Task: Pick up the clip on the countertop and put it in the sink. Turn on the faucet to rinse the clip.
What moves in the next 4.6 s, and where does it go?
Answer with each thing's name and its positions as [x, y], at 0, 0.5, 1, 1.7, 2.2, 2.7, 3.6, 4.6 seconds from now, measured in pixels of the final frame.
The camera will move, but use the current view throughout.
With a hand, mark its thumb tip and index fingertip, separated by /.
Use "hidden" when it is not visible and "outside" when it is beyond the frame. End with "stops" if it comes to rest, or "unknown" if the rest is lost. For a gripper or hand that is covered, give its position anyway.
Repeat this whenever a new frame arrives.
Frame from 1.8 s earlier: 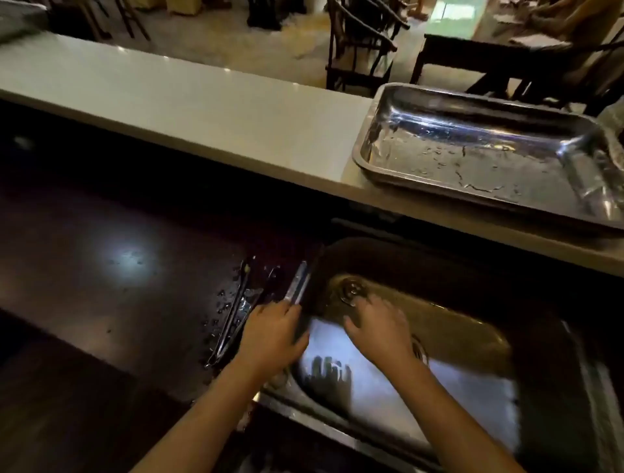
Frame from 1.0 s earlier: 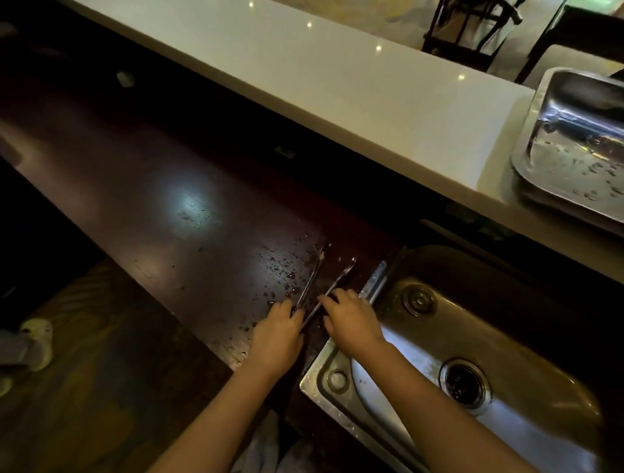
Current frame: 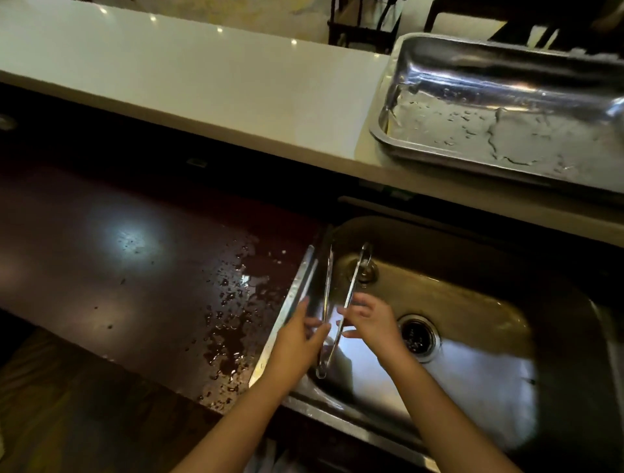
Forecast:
metal tongs (clip): [337, 307] [371, 339] [375, 334] [372, 329] [372, 329] [372, 329] [372, 329] [375, 333]
left hand: [328, 327]/[315, 295] [357, 349]/[362, 356] [360, 341]/[362, 341] [404, 351]/[396, 337] [489, 417]/[489, 382] [488, 440]/[493, 397] [469, 413]/[468, 377] [367, 356]/[364, 346]
right hand: [339, 310]/[343, 298] [379, 342]/[380, 331] [388, 340]/[380, 330] [428, 352]/[427, 346] [539, 449]/[558, 417] outside [521, 430]/[527, 409] [382, 337]/[380, 337]

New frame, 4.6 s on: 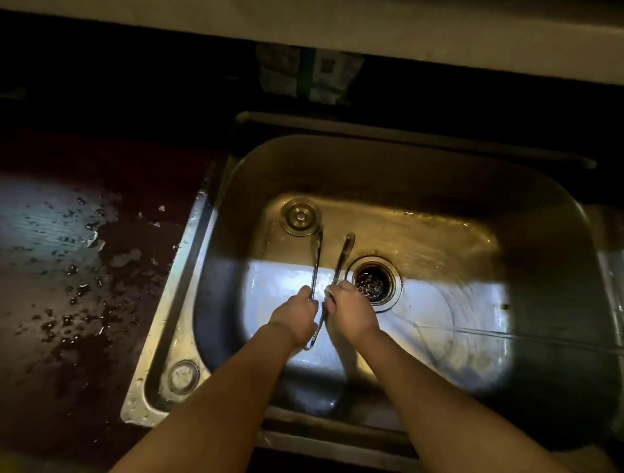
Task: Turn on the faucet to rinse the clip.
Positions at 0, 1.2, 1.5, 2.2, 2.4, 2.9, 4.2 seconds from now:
metal tongs (clip): [326, 288] [475, 340] [472, 337] [465, 330] [474, 320] [497, 302] [471, 339]
left hand: [315, 319]/[313, 306] [466, 365]/[460, 366] [455, 370]/[453, 371] [448, 375]/[448, 372] [459, 359]/[462, 360] [484, 342]/[488, 347] [479, 384]/[470, 385]
right hand: [330, 293]/[329, 292] [493, 370]/[488, 334] [505, 366]/[512, 314] [535, 333]/[541, 287] [480, 390]/[464, 338] [484, 414]/[453, 374] [526, 381]/[517, 336]

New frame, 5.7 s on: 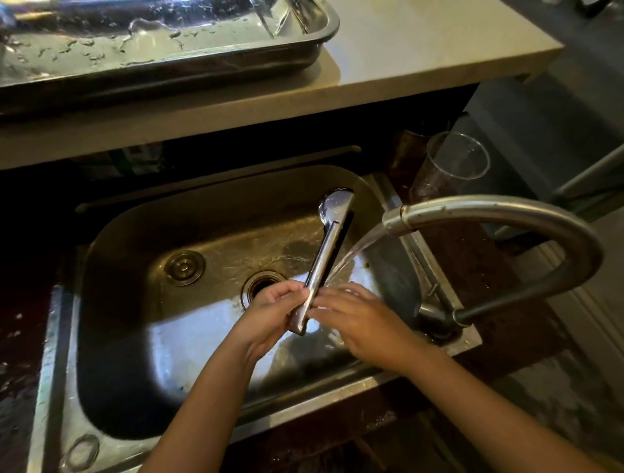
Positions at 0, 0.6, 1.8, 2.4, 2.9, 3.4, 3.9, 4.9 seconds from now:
metal tongs (clip): [322, 261] [324, 281] [308, 322] [307, 300] [304, 323] [304, 320] [311, 304] [309, 302]
left hand: [309, 291]/[314, 295] [312, 311]/[312, 306] [299, 339]/[311, 349] [294, 335]/[290, 303] [296, 325]/[306, 341] [299, 325]/[308, 332] [309, 311]/[317, 315] [321, 290]/[329, 295]
right hand: [342, 323]/[308, 307] [335, 267]/[353, 248] [304, 272]/[331, 258] [322, 249]/[330, 267] [327, 266]/[330, 254] [330, 240]/[336, 251] [331, 244]/[338, 255] [338, 266]/[338, 258]

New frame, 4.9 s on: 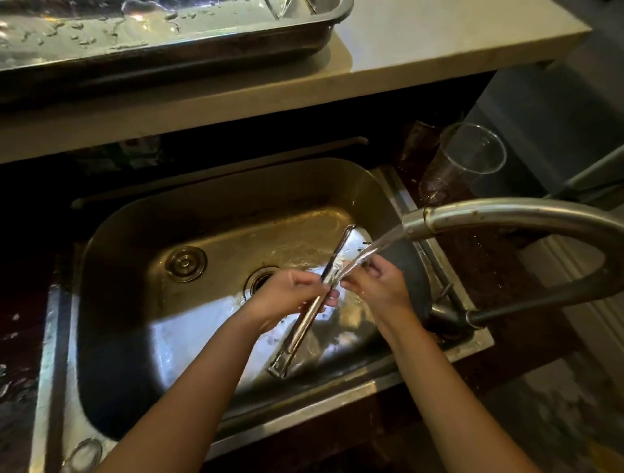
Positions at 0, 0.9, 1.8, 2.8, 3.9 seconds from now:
metal tongs (clip): [315, 302] [327, 294] [354, 288] [330, 282] [286, 292]
metal faucet lever handle: [443, 294] [443, 294] [443, 294] [444, 300] [442, 321]
left hand: [328, 290]/[337, 295] [318, 311]/[328, 318] [341, 339]/[348, 332] [324, 330]/[338, 333] [280, 351]/[292, 360]
right hand: [346, 265]/[346, 256] [329, 278]/[326, 276] [361, 236]/[358, 246] [418, 309]/[452, 273] [299, 295]/[303, 296]

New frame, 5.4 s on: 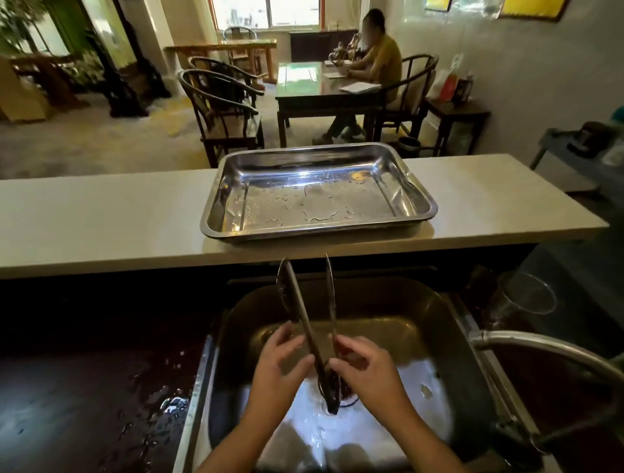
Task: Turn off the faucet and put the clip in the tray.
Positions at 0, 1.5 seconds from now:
metal tongs (clip): [317, 332] [310, 191]
left hand: [312, 358]/[313, 332] [304, 192]/[304, 194]
right hand: [327, 362]/[326, 335] [316, 193]/[321, 187]

